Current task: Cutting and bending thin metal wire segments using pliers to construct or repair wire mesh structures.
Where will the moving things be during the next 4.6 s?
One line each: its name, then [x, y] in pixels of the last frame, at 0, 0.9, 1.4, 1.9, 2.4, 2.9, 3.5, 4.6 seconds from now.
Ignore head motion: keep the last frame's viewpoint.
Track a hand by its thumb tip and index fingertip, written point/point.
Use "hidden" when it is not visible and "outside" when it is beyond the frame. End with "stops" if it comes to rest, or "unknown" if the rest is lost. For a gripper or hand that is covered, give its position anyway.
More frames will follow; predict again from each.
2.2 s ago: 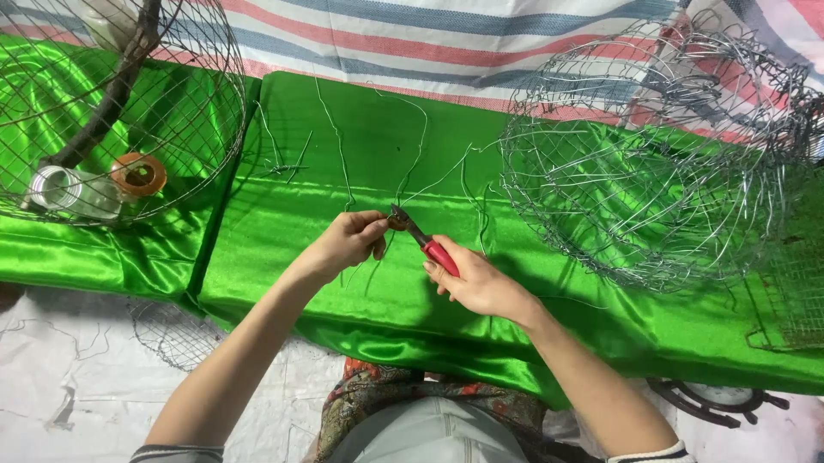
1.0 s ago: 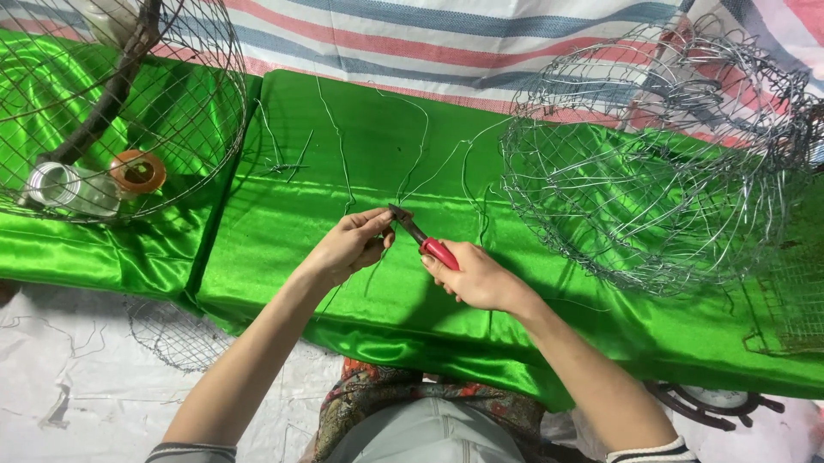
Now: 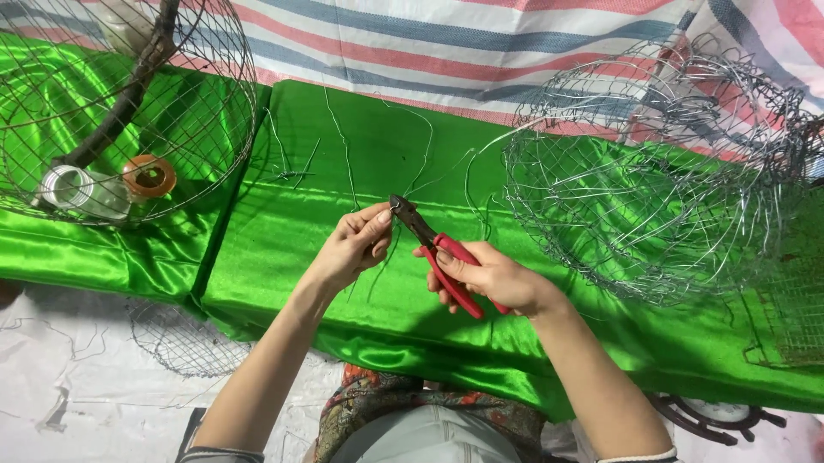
red-handled cutting pliers: [436, 247] [435, 256] [432, 260] [431, 260] [424, 259] [447, 240] [476, 216] [475, 217]
long thin kinked wire piece: [415, 190] [417, 199] [416, 205] [415, 212] [412, 210] [413, 174] [402, 188] [395, 225]
left hand: [387, 212]/[407, 199] [385, 219]/[406, 210] [387, 215]/[402, 222] [384, 226]/[400, 223] [380, 228]/[393, 220] [367, 208]/[382, 196] [352, 218]/[371, 207] [360, 227]/[379, 224]
right hand: [435, 251]/[426, 275] [432, 264]/[421, 281] [428, 268]/[425, 283] [427, 273]/[425, 276] [429, 280]/[426, 274] [442, 256]/[444, 260] [465, 239]/[468, 213] [473, 233]/[479, 206]

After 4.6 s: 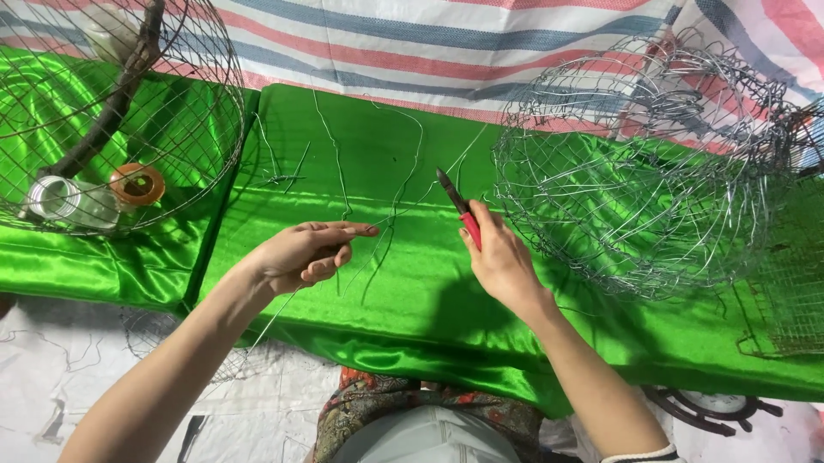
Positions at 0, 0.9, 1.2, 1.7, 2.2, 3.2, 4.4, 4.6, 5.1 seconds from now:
red-handled cutting pliers: [466, 217] [439, 240] [431, 245] [432, 245] [432, 245] [426, 262] [440, 246] [432, 252] [445, 260]
long thin kinked wire piece: [386, 228] [401, 205] [386, 203] [384, 203] [382, 206] [366, 214] [355, 208] [343, 197] [307, 244]
left hand: [351, 231]/[370, 227] [368, 191]/[393, 199] [347, 185]/[379, 200] [348, 189]/[377, 202] [350, 190]/[366, 187] [331, 182]/[345, 168] [403, 251]/[403, 246] [394, 226]/[393, 210] [380, 220]/[384, 218]
right hand: [465, 234]/[470, 206] [434, 254]/[429, 243] [424, 265]/[427, 242] [423, 265]/[429, 242] [424, 262]/[429, 242] [422, 279]/[414, 269] [434, 268]/[431, 240] [428, 273]/[425, 243] [449, 293]/[451, 262]

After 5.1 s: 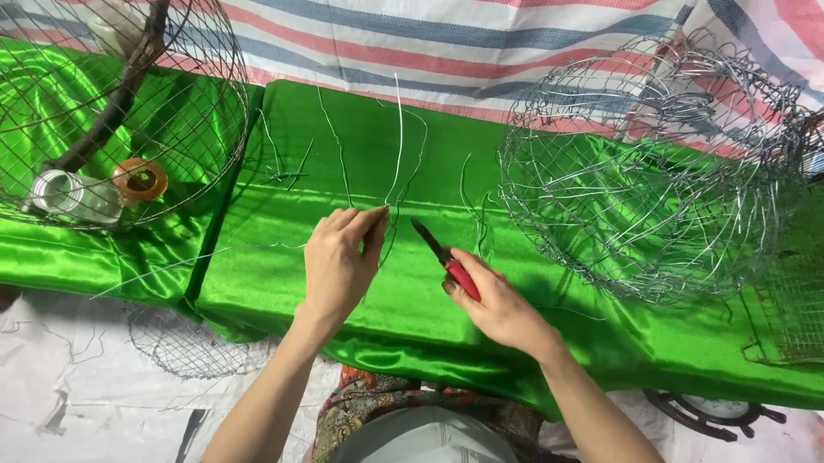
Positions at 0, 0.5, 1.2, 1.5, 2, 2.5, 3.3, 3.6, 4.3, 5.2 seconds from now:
long thin kinked wire piece: [309, 243] [332, 245] [348, 242] [372, 239] [421, 228] [398, 214] [399, 189] [398, 189] [396, 200] [389, 201]
left hand: [383, 220]/[386, 217] [401, 235]/[406, 229] [415, 245]/[420, 243] [419, 248]/[419, 252] [387, 219]/[309, 158] [324, 118]/[368, 172] [376, 105]/[397, 148] [379, 113]/[408, 145] [364, 106]/[442, 109] [327, 135]/[429, 150]
right hand: [451, 294]/[454, 262] [435, 279]/[442, 247] [452, 223]/[444, 203] [443, 207]/[424, 201] [459, 205]/[444, 199] [430, 220]/[415, 216] [414, 229]/[408, 212] [395, 250]/[414, 203] [403, 240]/[425, 208] [401, 233]/[419, 242]

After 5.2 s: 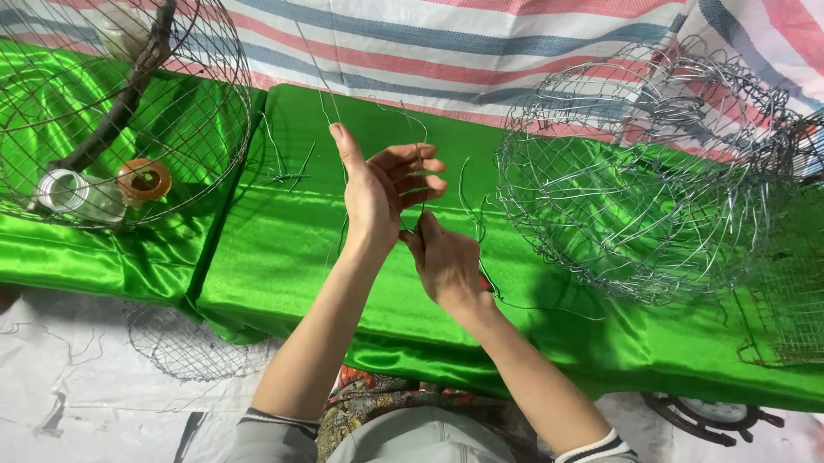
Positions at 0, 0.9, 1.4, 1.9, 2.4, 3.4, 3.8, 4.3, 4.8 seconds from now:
long thin kinked wire piece: [390, 199] [380, 206] [379, 204] [379, 187] [364, 191] [344, 187] [338, 181] [377, 184] [378, 166]
left hand: [330, 134]/[429, 150] [333, 144]/[404, 178] [338, 140]/[395, 178] [346, 132]/[396, 180] [324, 155]/[386, 198] [285, 133]/[344, 177] [294, 111]/[334, 158] [354, 115]/[367, 150] [344, 105]/[393, 179]
right hand: [402, 231]/[419, 241] [398, 238]/[403, 245] [395, 236]/[400, 246] [393, 246]/[397, 236] [408, 232]/[386, 232] [370, 280]/[354, 297] [390, 285]/[376, 298] [423, 298]/[409, 320] [394, 246]/[386, 247]

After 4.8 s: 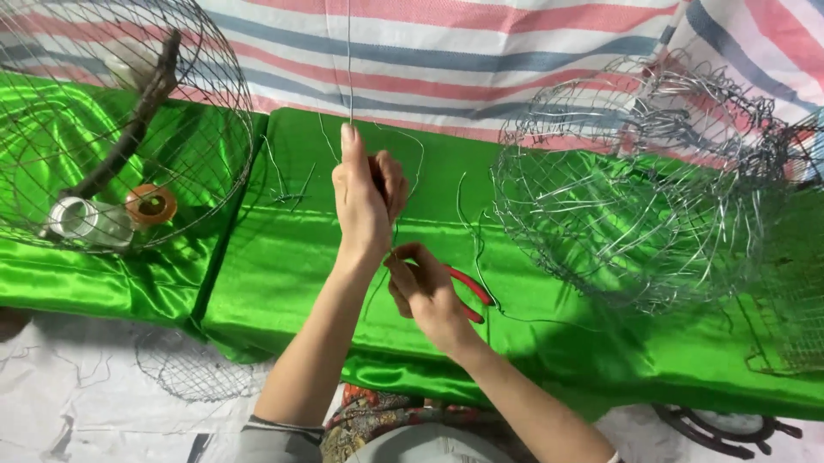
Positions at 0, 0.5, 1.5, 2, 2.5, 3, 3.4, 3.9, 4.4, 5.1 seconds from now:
long thin kinked wire piece: [376, 186] [371, 236] [375, 211] [374, 195] [365, 214] [351, 223] [345, 229] [350, 229] [348, 229] [358, 217]
left hand: [341, 131]/[390, 199] [309, 206]/[387, 255] [336, 155]/[373, 210] [365, 192]/[381, 179] [360, 212]/[378, 220] [319, 196]/[354, 214] [297, 181]/[326, 205] [290, 169]/[308, 194] [286, 162]/[293, 187] [299, 146]/[306, 165]
right hand: [394, 263]/[386, 263] [412, 263]/[391, 266] [407, 254]/[391, 269] [437, 251]/[429, 268] [442, 256]/[440, 284] [436, 288]/[439, 314] [438, 279]/[446, 301] [428, 274]/[439, 295] [423, 291]/[428, 303] [424, 282]/[428, 302]

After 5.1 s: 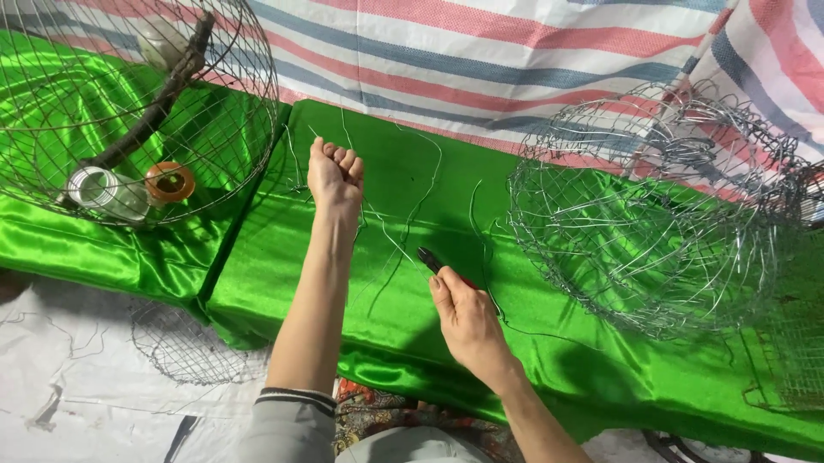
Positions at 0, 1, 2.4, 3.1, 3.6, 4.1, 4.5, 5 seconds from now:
long thin kinked wire piece: [373, 213] [369, 221] [415, 200] [400, 219] [390, 230] [397, 214] [401, 216] [400, 227]
left hand: [319, 138]/[325, 158] [304, 129]/[320, 144] [403, 212]/[412, 200] [394, 220]/[408, 213] [386, 236]/[400, 233] [374, 228]/[389, 223] [381, 226]/[395, 221] [384, 239]/[399, 230]
right hand: [435, 284]/[437, 303] [435, 287]/[438, 308] [459, 310]/[470, 289] [458, 312]/[463, 279] [453, 306]/[452, 300] [435, 297]/[433, 285] [439, 298]/[438, 288] [436, 299]/[440, 291]

